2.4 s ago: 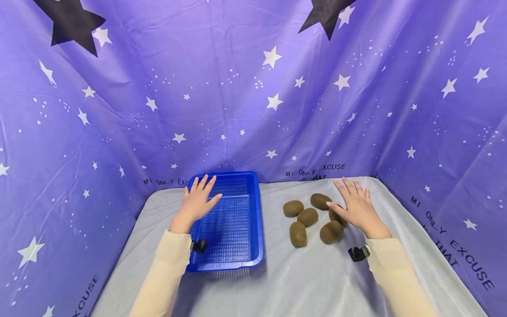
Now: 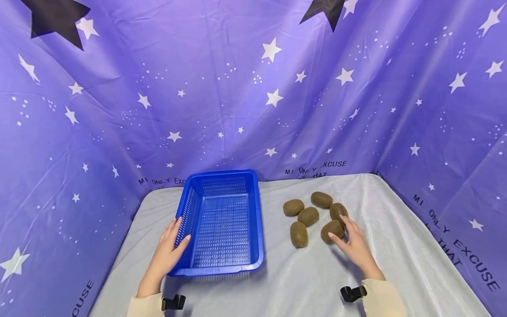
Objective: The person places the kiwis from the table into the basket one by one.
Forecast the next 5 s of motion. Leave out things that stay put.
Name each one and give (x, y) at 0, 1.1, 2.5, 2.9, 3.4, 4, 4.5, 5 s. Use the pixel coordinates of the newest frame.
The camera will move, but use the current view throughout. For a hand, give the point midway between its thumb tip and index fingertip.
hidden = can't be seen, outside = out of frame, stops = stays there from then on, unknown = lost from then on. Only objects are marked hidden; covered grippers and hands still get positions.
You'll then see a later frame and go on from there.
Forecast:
brown kiwi: (332, 232) (332, 231) (329, 231) (324, 229) (315, 225) (298, 219) (280, 216) (262, 216)
left hand: (187, 228) (175, 236) stops
right hand: (341, 226) (337, 232) (334, 231) (329, 229) (320, 227) (303, 220) (284, 217) (265, 217)

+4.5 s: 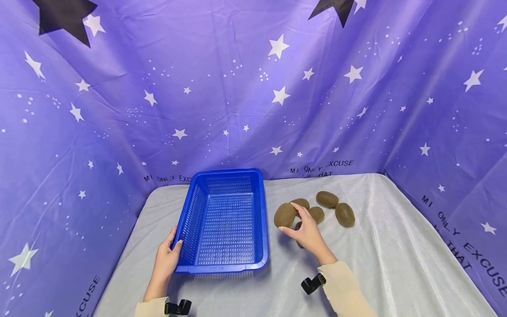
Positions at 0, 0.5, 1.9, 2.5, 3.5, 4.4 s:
brown kiwi: (285, 216) (267, 216) (222, 233) stops
right hand: (289, 217) (270, 216) (277, 223) (300, 229) (305, 233) (305, 230)

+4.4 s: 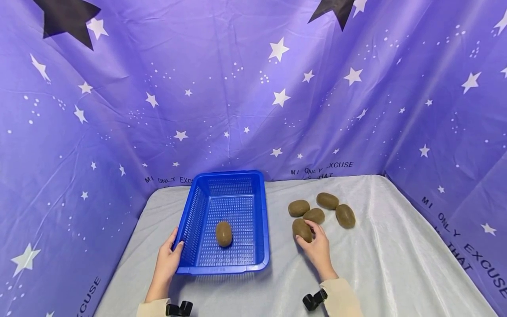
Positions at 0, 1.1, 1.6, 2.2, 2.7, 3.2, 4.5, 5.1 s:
brown kiwi: (302, 231) (271, 219) (260, 223) (220, 239) stops
right hand: (305, 231) (271, 221) (259, 225) (262, 226) (286, 223) (313, 219) (320, 218) (319, 218)

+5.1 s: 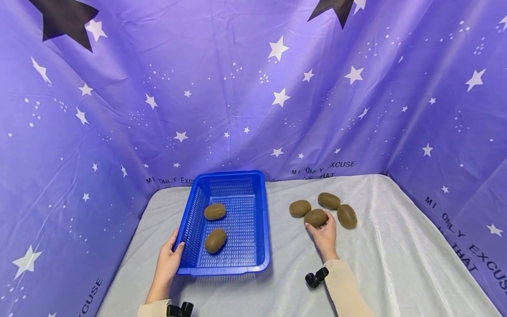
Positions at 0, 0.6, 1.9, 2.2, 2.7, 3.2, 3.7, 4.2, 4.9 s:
brown kiwi: (316, 217) (307, 217) (269, 217) (261, 220) (255, 224) (221, 258) stops
right hand: (320, 219) (312, 218) (275, 216) (266, 218) (260, 221) (261, 222) (272, 220) (288, 213) (298, 209)

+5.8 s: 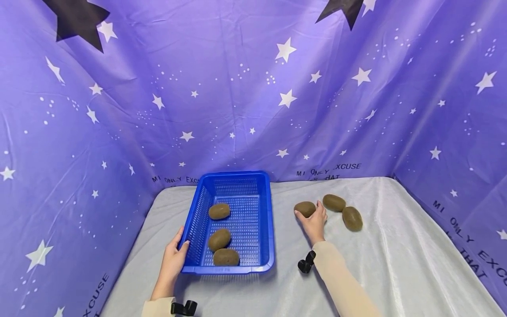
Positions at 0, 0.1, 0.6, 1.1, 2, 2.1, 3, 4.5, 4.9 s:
brown kiwi: (305, 210) (304, 209) (305, 209) (305, 208) (288, 202) (284, 202) (266, 211) (235, 237) (235, 237)
right hand: (311, 207) (311, 207) (309, 209) (309, 208) (291, 203) (288, 202) (269, 211) (275, 221) (301, 219)

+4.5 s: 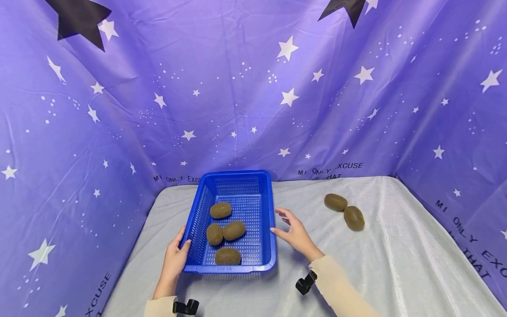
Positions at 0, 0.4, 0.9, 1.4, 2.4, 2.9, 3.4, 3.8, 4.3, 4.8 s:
brown kiwi: (354, 218) (354, 218) (354, 218) (353, 214) (354, 216) (332, 209) (302, 208) (279, 209) (264, 216) (259, 220)
right hand: (277, 220) (303, 219) (333, 212) (358, 210) (359, 215) (337, 208) (306, 208) (282, 210) (265, 217) (261, 220)

